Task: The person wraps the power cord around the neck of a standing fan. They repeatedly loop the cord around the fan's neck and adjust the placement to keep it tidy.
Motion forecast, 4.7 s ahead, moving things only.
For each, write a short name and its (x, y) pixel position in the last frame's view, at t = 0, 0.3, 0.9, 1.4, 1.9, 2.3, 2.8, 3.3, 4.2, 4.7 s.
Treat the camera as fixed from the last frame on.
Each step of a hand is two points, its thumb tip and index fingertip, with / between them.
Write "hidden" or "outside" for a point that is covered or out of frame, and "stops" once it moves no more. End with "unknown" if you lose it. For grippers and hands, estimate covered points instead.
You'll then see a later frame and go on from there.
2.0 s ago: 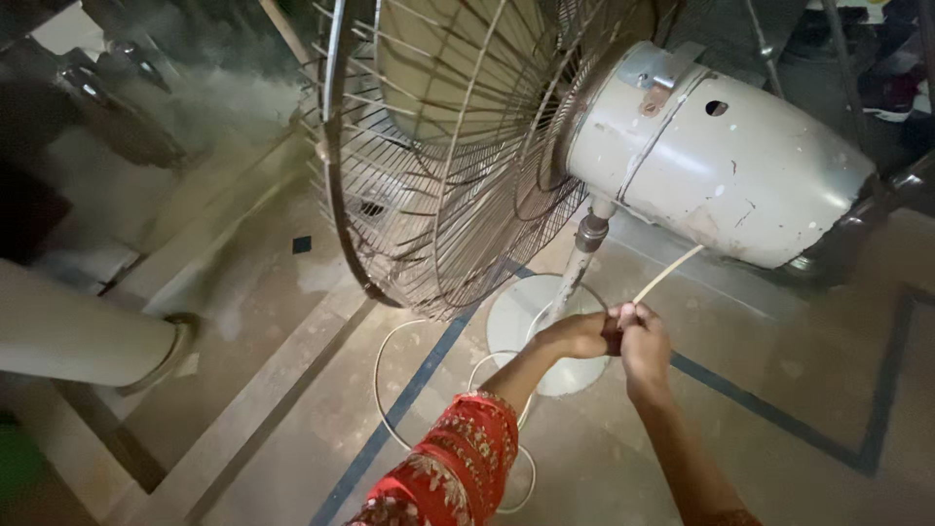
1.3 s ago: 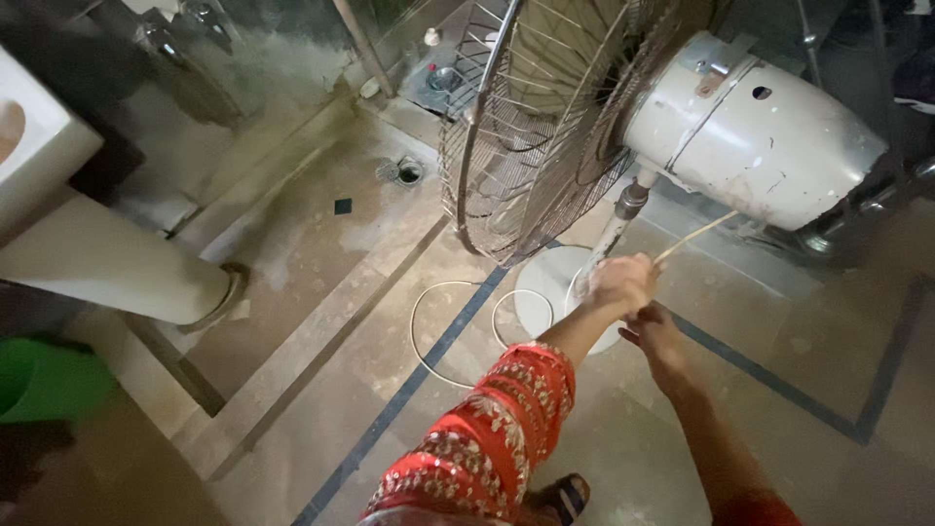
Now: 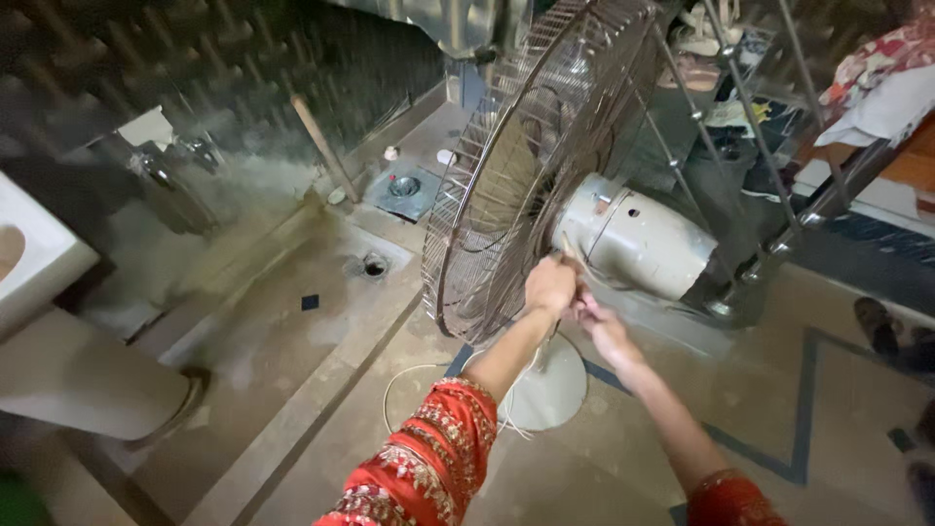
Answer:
white power cord: (573, 275) (577, 277) (618, 209) (642, 182) (670, 170) (691, 176) (647, 170) (617, 170) (599, 189) (602, 189)
left hand: (569, 266)/(580, 268) (566, 234)/(583, 238) (624, 200)/(629, 209) (622, 223)/(602, 172) (626, 223)/(601, 196) (647, 215)/(627, 179) (657, 204)/(623, 171) (636, 205)/(631, 175) (620, 211)/(615, 182) (621, 200)/(618, 180)
right hand: (585, 315)/(570, 308) (602, 321)/(584, 316) (669, 233)/(662, 216) (701, 184)/(699, 182) (735, 168)/(737, 165) (765, 184)/(757, 185) (694, 184)/(692, 180) (651, 160)/(654, 160) (626, 180)/(623, 175) (632, 178)/(631, 176)

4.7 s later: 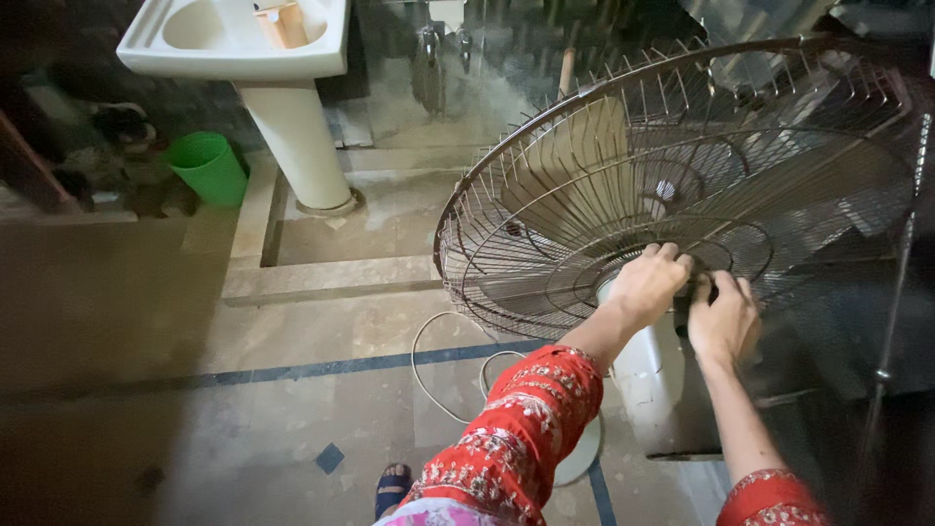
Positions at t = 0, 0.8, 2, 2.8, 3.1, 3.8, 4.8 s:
white power cord: (692, 281) (664, 279) (629, 301) (629, 301) (629, 301) (627, 373) (563, 370)
left hand: (666, 284)/(681, 264) (630, 289)/(660, 267) (541, 385)/(570, 333) (550, 404)/(586, 379) (571, 407)/(604, 379) (575, 409)/(605, 379) (555, 389)/(548, 390)
right hand: (702, 277)/(710, 278) (681, 274)/(684, 280) (570, 405)/(586, 381) (578, 393)/(618, 375) (618, 379)/(659, 368) (629, 375)/(627, 373) (583, 388)/(567, 379)

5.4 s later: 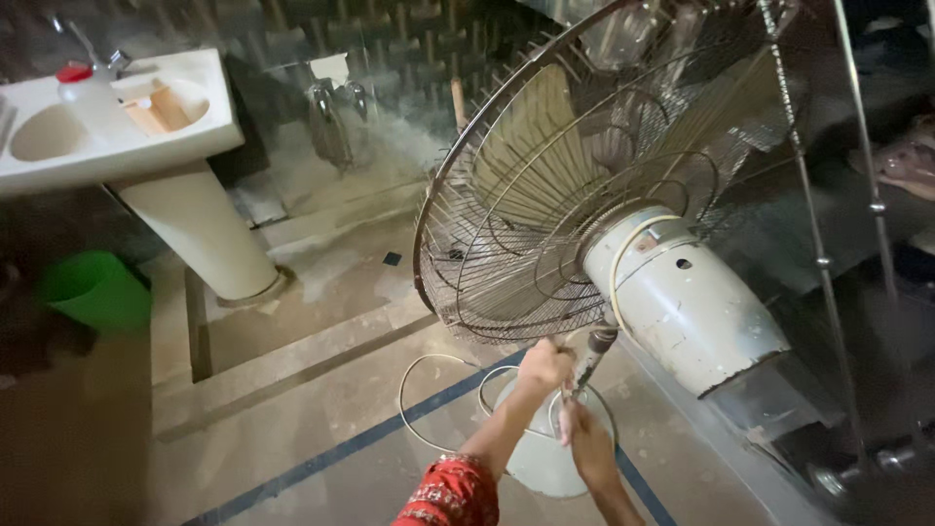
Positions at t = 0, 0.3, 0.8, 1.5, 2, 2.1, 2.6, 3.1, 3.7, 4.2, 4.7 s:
white power cord: (567, 389) (599, 331) (641, 318) (614, 350) (620, 277) (639, 275) (682, 238) (690, 248) (747, 233) (739, 211) (696, 236)
left hand: (572, 350)/(558, 353) (584, 349)/(603, 396) (657, 369)/(644, 370) (594, 284)/(595, 299) (627, 291)/(632, 298) (631, 285)/(632, 296) (699, 381)/(703, 370) (673, 315)/(669, 312) (671, 275)/(654, 222) (649, 250)/(656, 229) (647, 254)/(659, 244)
right hand: (571, 403)/(564, 418) (604, 332)/(597, 366) (665, 305)/(649, 323) (602, 379)/(592, 378) (640, 321)/(630, 329) (655, 301)/(643, 310) (690, 254)/(666, 262) (710, 270)/(688, 276) (792, 246)/(791, 244) (783, 221)/(776, 223) (706, 256)/(703, 256)

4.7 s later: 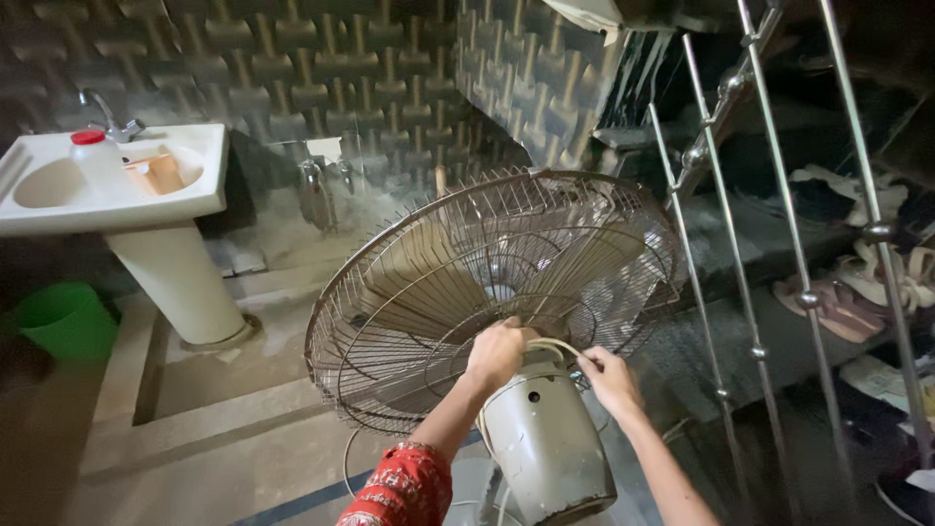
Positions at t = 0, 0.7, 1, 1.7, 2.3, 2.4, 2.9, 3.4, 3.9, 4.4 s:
white power cord: (555, 343) (534, 357) (530, 353) (530, 350) (522, 349) (520, 351) (527, 342) (494, 367) stops
left hand: (516, 353)/(528, 345) (520, 368)/(525, 352) (510, 379)/(519, 350) (497, 365)/(499, 350) (481, 374)/(480, 352) (483, 378)/(485, 358) (499, 395)/(499, 364) (492, 427)/(494, 369) (423, 497)/(429, 429) (408, 505)/(426, 448)
right hand: (581, 360)/(582, 358) (546, 355)/(549, 353) (553, 350)/(555, 347) (566, 363)/(559, 354) (560, 357)/(557, 352) (555, 359)/(554, 357) (563, 360)/(562, 358) (520, 367)/(541, 341) (430, 498)/(453, 451) (438, 504)/(475, 466)

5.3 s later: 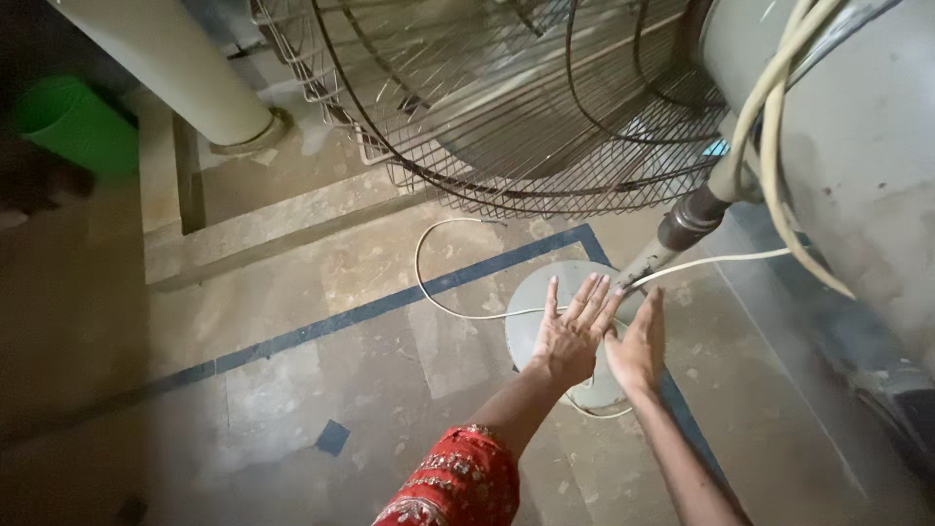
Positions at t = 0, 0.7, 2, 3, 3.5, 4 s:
white power cord: (760, 161) (698, 264) (644, 204) (760, 119) (756, 161) (819, 223)
left hand: (584, 349)/(616, 291) (589, 349)/(611, 289) (581, 293)/(571, 279) (697, 168)/(676, 193) (761, 134)/(767, 138) (844, 96)/(861, 86)
right hand: (608, 322)/(662, 283) (608, 314)/(635, 279) (574, 326)/(574, 307) (914, 90)/outside (852, 152)/outside outside

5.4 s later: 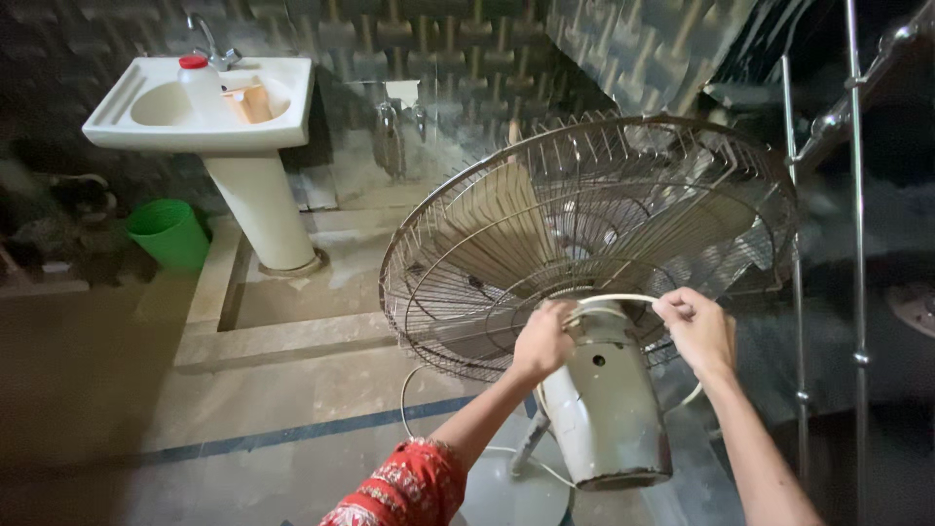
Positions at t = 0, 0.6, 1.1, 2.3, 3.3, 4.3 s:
white power cord: (617, 297) (618, 316) (621, 313) (601, 309) (561, 331) (561, 331)
left hand: (564, 334)/(571, 305) (599, 337)/(591, 309) (595, 331)/(590, 315) (595, 341)/(589, 319) (470, 431)/(477, 383) (539, 457)/(553, 422)
right hand: (661, 308)/(664, 308) (650, 331)/(652, 329) (647, 322)/(651, 322) (614, 315)/(624, 301) (497, 456)/(529, 428) (547, 460)/(586, 437)

